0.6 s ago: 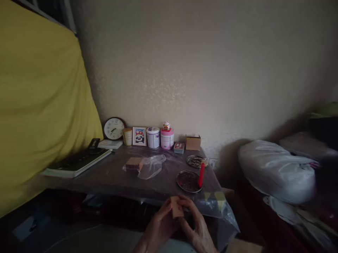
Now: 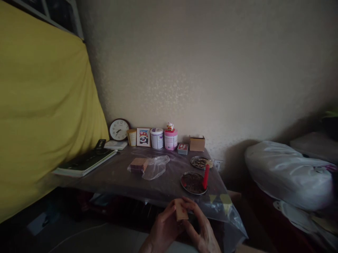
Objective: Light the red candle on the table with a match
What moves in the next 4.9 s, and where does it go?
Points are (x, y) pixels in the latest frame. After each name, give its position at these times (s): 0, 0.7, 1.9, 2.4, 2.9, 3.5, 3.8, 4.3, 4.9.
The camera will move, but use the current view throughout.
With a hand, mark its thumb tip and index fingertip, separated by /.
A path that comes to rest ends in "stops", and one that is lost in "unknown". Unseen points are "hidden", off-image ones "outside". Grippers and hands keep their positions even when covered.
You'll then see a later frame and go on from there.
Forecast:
small brown matchbox: (181, 210) (182, 209) (181, 207) (182, 208) (182, 208) (182, 217) (186, 222) (184, 223) (183, 231)
left hand: (175, 206)/(181, 202) (175, 205)/(182, 201) (176, 204)/(182, 199) (176, 206)/(184, 198) (178, 207)/(184, 199) (178, 210)/(188, 210) (181, 213)/(189, 211) (180, 215)/(188, 214) (181, 221)/(190, 218)
right hand: (185, 219)/(182, 206) (185, 219)/(182, 207) (184, 216)/(184, 203) (186, 218)/(185, 203) (185, 217)/(185, 206) (196, 207)/(194, 211) (194, 210)/(195, 216) (193, 212)/(191, 214) (194, 222)/(189, 226)

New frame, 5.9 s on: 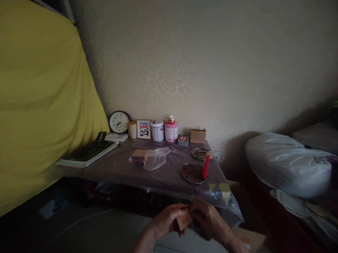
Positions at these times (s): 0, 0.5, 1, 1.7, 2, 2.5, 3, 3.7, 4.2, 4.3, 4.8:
small brown matchbox: (184, 219) (183, 219) (182, 215) (181, 213) (182, 214) (182, 213) (180, 209) (178, 205) (178, 206) (178, 205) (178, 202)
left hand: (186, 211)/(193, 212) (187, 216)/(193, 212) (183, 210)/(188, 201) (182, 208)/(187, 197) (184, 209)/(187, 198) (183, 210)/(186, 197) (180, 206)/(182, 194) (179, 201)/(179, 188) (179, 201)/(178, 189) (179, 199)/(178, 189) (179, 195)/(176, 187)
right hand: (194, 212)/(192, 218) (193, 212)/(193, 219) (199, 203)/(195, 204) (200, 206)/(192, 205) (200, 209)/(191, 206) (199, 206)/(192, 206) (197, 202)/(196, 206) (194, 203)/(193, 204) (194, 202)/(194, 205) (193, 203)/(192, 204) (184, 211)/(183, 215)

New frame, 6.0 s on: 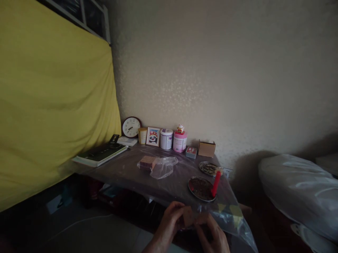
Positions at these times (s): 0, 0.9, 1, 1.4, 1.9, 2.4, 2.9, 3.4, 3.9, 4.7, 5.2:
wooden matchstick: hidden hidden hidden hidden (200, 213) (201, 214) (201, 212) (201, 212) (212, 210) (205, 211) (196, 215)
left hand: (185, 208)/(184, 209) (184, 206)/(183, 209) (184, 207)/(183, 209) (188, 211)/(188, 211) (195, 220)/(195, 213) (195, 219)/(193, 214) (195, 222)/(192, 212) (189, 213)/(193, 211) (184, 208)/(189, 207) (187, 212)/(191, 209) (190, 214)/(194, 208)
right hand: (196, 224)/(197, 227) (197, 222)/(199, 225) (197, 222)/(199, 226) (199, 220)/(200, 223) (199, 220)/(201, 223) (199, 220)/(200, 223) (199, 221)/(201, 223) (206, 217)/(205, 213) (211, 212)/(212, 205) (211, 211)/(208, 211) (203, 219)/(198, 213)

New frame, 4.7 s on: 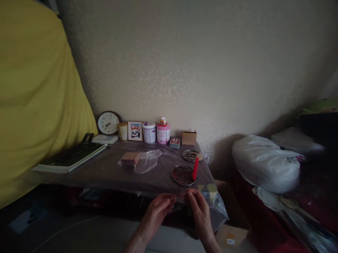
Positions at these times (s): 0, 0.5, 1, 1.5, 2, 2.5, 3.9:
wooden matchstick: (184, 195) (177, 199) (178, 198) (179, 197) hidden hidden (193, 192)
right hand: (189, 193)/(187, 194) (183, 201)/(178, 197) (183, 202)/(179, 197) (183, 201)/(179, 196) (183, 200)/(180, 196) (183, 197)/(179, 194) (199, 194)/(196, 191)

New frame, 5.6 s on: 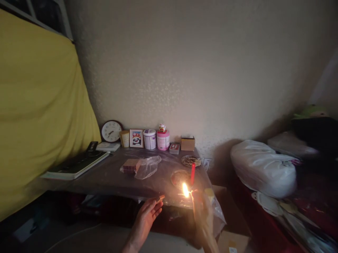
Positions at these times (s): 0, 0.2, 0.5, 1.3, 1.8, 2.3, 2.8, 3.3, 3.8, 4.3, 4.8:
small brown matchbox: (159, 201) (156, 202) (154, 203) (160, 199) (164, 194) stops
wooden matchstick: (190, 193) (190, 190) (189, 189) (195, 181) (199, 169) (198, 164) (197, 163) (197, 163) (197, 163) (196, 162) (200, 162)
left hand: (154, 201)/(159, 198) (151, 202)/(156, 198) (149, 203)/(153, 199) (154, 198)/(158, 196) (159, 193)/(164, 191) (155, 193)/(160, 191) stops
right hand: (196, 195)/(193, 195) (200, 192)/(199, 188) (196, 192)/(193, 192) (202, 184)/(199, 185) (205, 169)/(204, 171) (204, 163)/(203, 165) (203, 163)/(202, 164) (202, 162)/(202, 164) (202, 162)/(202, 164) (202, 162)/(201, 164) (203, 163)/(204, 164)

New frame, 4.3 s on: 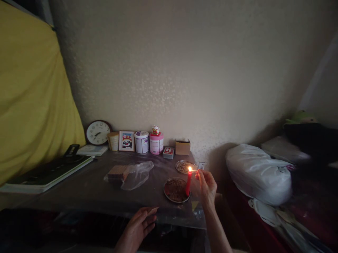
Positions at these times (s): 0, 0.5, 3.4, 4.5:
small brown matchbox: (153, 212) (153, 212) (162, 218) (160, 221)
wooden matchstick: (193, 171) (197, 171) (197, 189) hidden
left hand: (146, 210)/(152, 208) (146, 210)/(152, 208) (155, 216)/(158, 216) (160, 227)/(161, 219)
right hand: (199, 171)/(198, 173) (201, 171)/(202, 172) (200, 192)/(198, 192) (164, 228)/(163, 226)

